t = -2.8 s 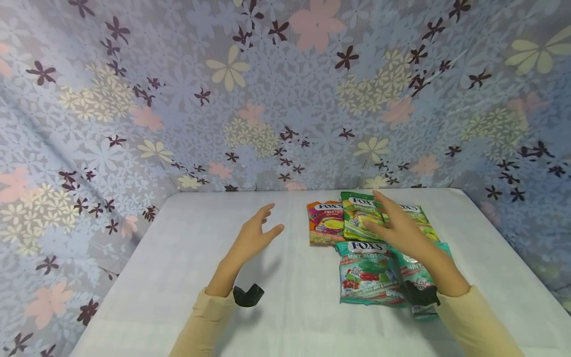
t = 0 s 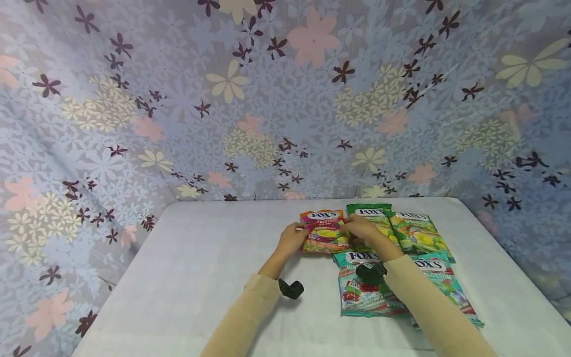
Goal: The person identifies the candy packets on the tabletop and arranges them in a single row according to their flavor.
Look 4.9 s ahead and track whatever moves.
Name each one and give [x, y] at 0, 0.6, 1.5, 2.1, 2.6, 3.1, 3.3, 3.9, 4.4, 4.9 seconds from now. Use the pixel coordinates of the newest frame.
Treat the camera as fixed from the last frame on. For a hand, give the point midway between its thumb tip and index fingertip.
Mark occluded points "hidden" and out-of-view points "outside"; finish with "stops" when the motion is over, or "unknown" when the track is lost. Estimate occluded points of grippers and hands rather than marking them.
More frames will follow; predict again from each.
orange Fox's Fruits candy packet: [323, 232] [311, 231] [265, 237] [243, 237] [238, 239] stops
left hand: [314, 228] [300, 227] [255, 230] [232, 231] [227, 232] [227, 234] [227, 235] [227, 237] [227, 237] [232, 232]
right hand: [347, 225] [337, 224] [291, 232] [266, 233] [261, 235] [261, 233] [261, 233] [261, 231] [264, 232] [283, 231]

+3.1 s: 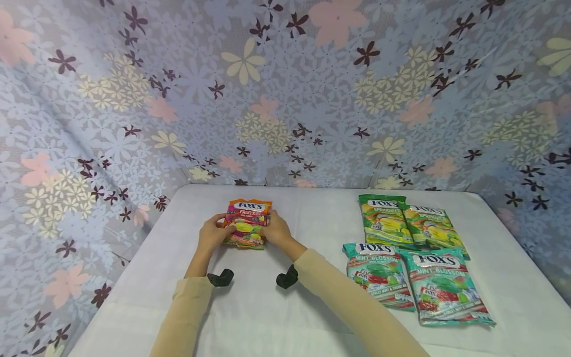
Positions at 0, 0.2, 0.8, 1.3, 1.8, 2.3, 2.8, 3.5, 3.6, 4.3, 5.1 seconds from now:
teal Fox's Mint Blossom candy packet: [378, 277] [378, 277] [378, 277] [378, 277] [378, 277] [378, 277] [378, 277] [378, 277] [378, 277] [376, 276] [365, 274]
left hand: [238, 220] [238, 220] [238, 222] [237, 222] [244, 218] [299, 233] [336, 253] [353, 267] [355, 268] [357, 266] [349, 262]
right hand: [271, 220] [271, 220] [272, 218] [274, 219] [294, 220] [334, 235] [362, 244] [395, 252] [395, 254] stops

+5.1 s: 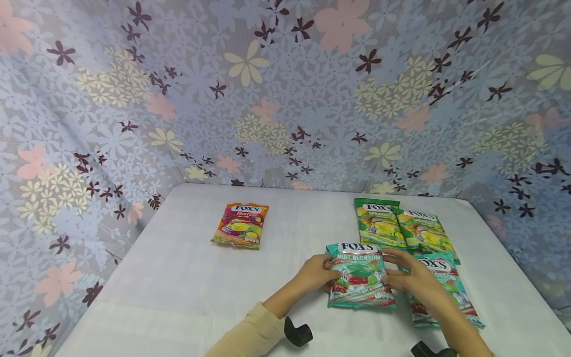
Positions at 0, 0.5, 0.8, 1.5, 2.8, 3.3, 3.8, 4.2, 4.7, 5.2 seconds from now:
teal Fox's Mint Blossom candy packet: [360, 276] [351, 271] [346, 271] [334, 266] [314, 257] [299, 245] [290, 231] [285, 228] stops
left hand: [345, 263] [337, 260] [333, 257] [322, 252] [302, 241] [289, 231] [282, 221] [277, 219] stops
right hand: [387, 259] [380, 264] [375, 262] [363, 257] [344, 247] [325, 235] [314, 223] [309, 219] [306, 219] [305, 221]

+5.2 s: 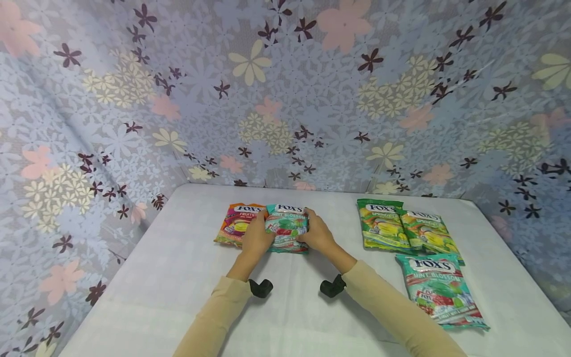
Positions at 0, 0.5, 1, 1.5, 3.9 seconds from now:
teal Fox's Mint Blossom candy packet: [440, 291] [440, 291] [440, 291] [440, 291] [423, 290]
left hand: [278, 220] [278, 221] [281, 220] [312, 227] [398, 283]
right hand: [307, 222] [306, 224] [313, 230] [352, 248] unknown

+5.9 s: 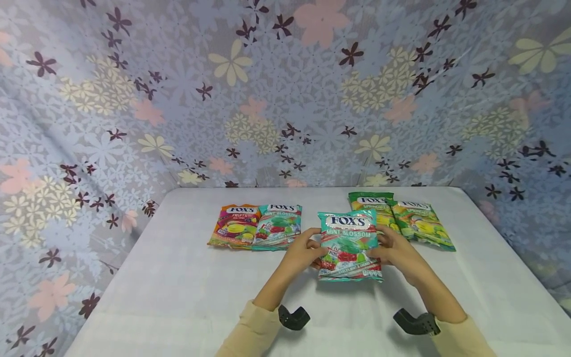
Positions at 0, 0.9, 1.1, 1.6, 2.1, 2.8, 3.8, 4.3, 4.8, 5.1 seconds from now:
teal Fox's Mint Blossom candy packet: [349, 246] [337, 242] [331, 238] [323, 229] [321, 226] [318, 224] stops
left hand: [334, 239] [325, 235] [320, 230] [313, 225] [311, 224] [312, 223] [323, 222] [356, 218] [365, 219] [364, 218]
right hand: [375, 237] [363, 234] [355, 231] [347, 222] [344, 220] [344, 220] [354, 217] [381, 212] [392, 213] [393, 214]

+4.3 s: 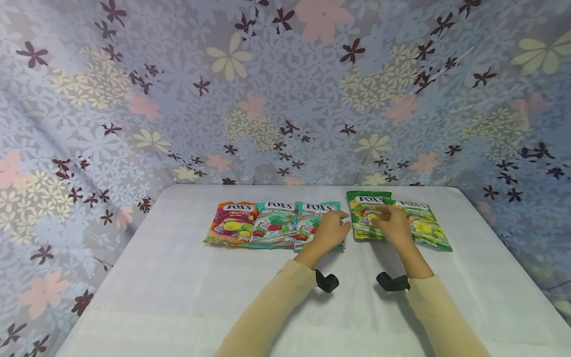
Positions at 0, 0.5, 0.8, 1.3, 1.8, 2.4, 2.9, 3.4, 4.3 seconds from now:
green Fox's Spring Tea candy packet: [371, 216] [371, 216] [371, 217] [372, 221] [370, 229] [361, 232] [350, 234] stops
left hand: [354, 218] [363, 218] [362, 218] [358, 215] [351, 218] [344, 220] [332, 222] [328, 221] [330, 226]
right hand: [379, 212] [390, 213] [391, 214] [398, 215] [395, 219] [388, 223] [379, 221] stops

